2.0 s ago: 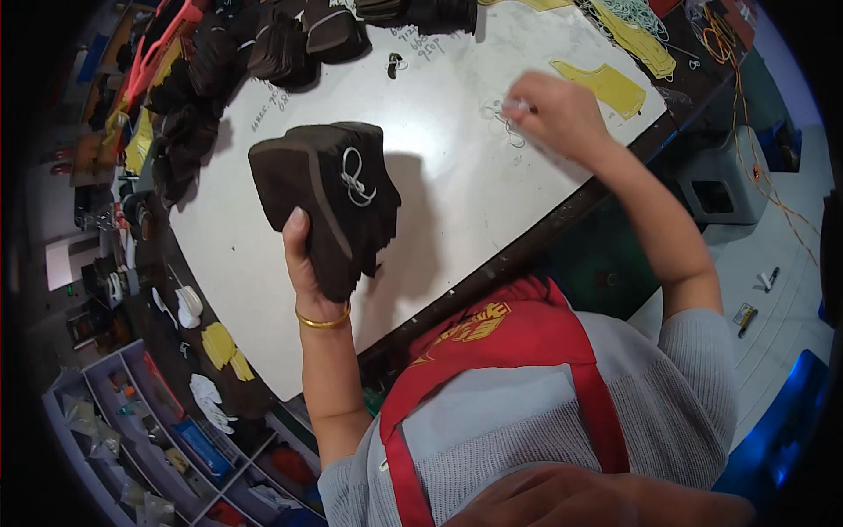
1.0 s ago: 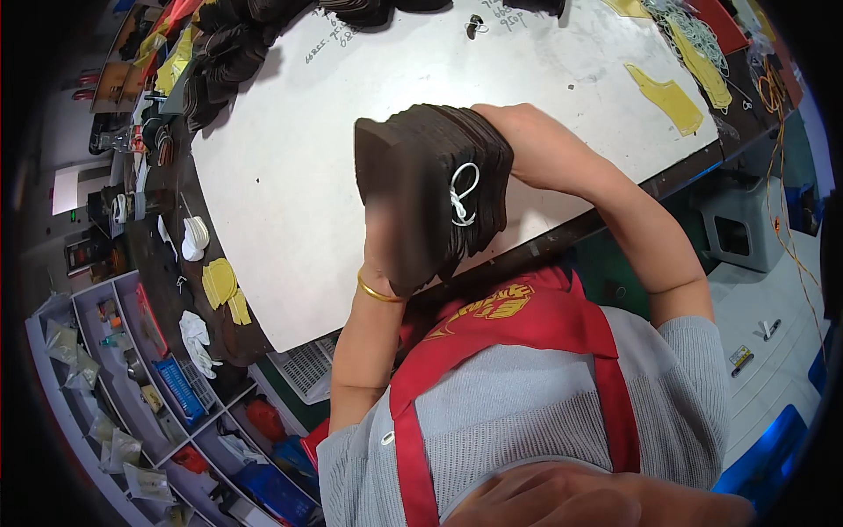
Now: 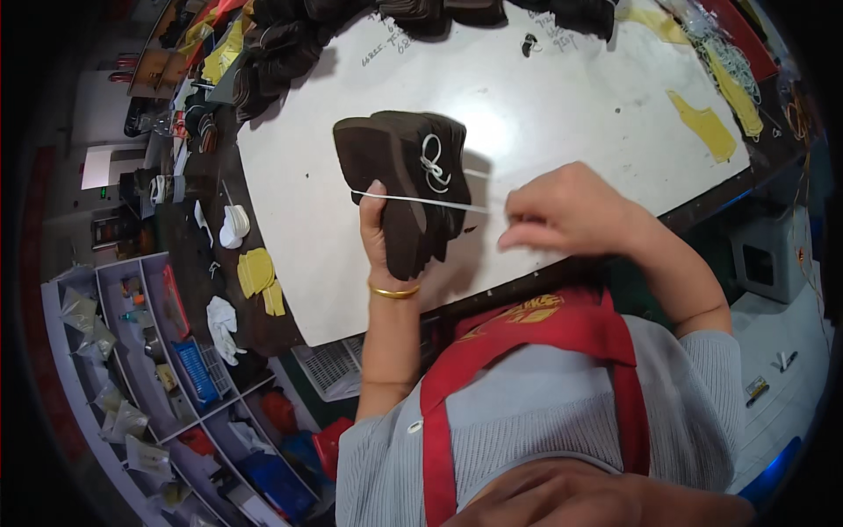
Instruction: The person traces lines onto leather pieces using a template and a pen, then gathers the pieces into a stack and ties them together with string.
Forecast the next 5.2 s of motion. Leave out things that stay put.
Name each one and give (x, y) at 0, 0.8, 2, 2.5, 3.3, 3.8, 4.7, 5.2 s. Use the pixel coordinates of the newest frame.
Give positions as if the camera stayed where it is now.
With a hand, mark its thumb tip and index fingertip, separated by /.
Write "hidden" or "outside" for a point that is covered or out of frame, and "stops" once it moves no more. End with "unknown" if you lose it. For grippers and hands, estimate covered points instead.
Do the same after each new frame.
stack of dark brown leather pieces: (403, 184) (492, 245) (498, 293) (495, 171) (456, 156) (433, 150) (424, 167) (434, 191)
white string: (421, 200) (443, 314) (504, 266) (458, 223) (450, 167) (420, 184) (423, 172) (433, 193)
left hand: (362, 192)/(394, 152) (448, 245)/(482, 193) (537, 312)/(545, 230) (509, 222)/(456, 154) (475, 190)/(411, 137) (441, 165)/(388, 157) (402, 162)/(399, 138) (392, 189)/(421, 166)
right hand: (506, 218)/(530, 209) (432, 153)/(468, 139) (551, 330)/(466, 245) (498, 276)/(493, 264) (510, 192)/(510, 168) (452, 212)/(454, 197) (504, 212)/(492, 198) (472, 180)/(467, 169)

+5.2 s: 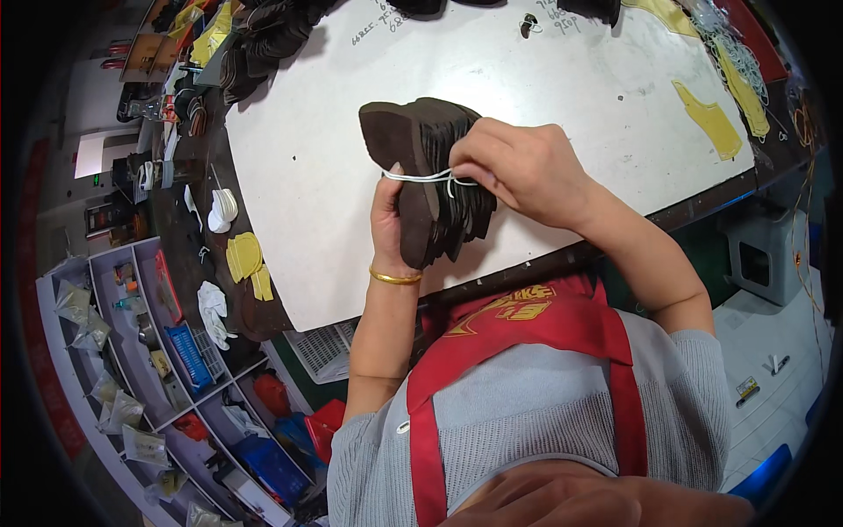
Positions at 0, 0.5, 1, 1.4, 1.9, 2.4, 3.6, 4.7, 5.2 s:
stack of dark brown leather pieces: (425, 174) (466, 167) (494, 182) (520, 221) (534, 230) (534, 253) (542, 275) (490, 225) (487, 216)
white string: (424, 177) (456, 176) (474, 191) (511, 222) (530, 222) (530, 253) (542, 266) (475, 227) (485, 213)
thin translucent pen: hidden hidden (631, 132) (497, 144) (568, 169) (566, 219) (560, 247) (624, 226) (551, 231)
left hand: (381, 172)/(413, 148) (478, 212)/(416, 140) (481, 236)/(446, 151) (509, 257)/(488, 203) (508, 259)/(504, 190) (510, 272)/(513, 205) (524, 278)/(530, 223) (495, 258)/(479, 188) (495, 248)/(481, 201)
right hand: (466, 163)/(461, 152) (625, 81)/(608, 84) (631, 95)/(586, 111) (499, 161)/(506, 156) (540, 198)/(540, 181) (554, 205)/(530, 204) (548, 246)/(548, 225) (678, 203)/(617, 177) (522, 220)/(529, 211)

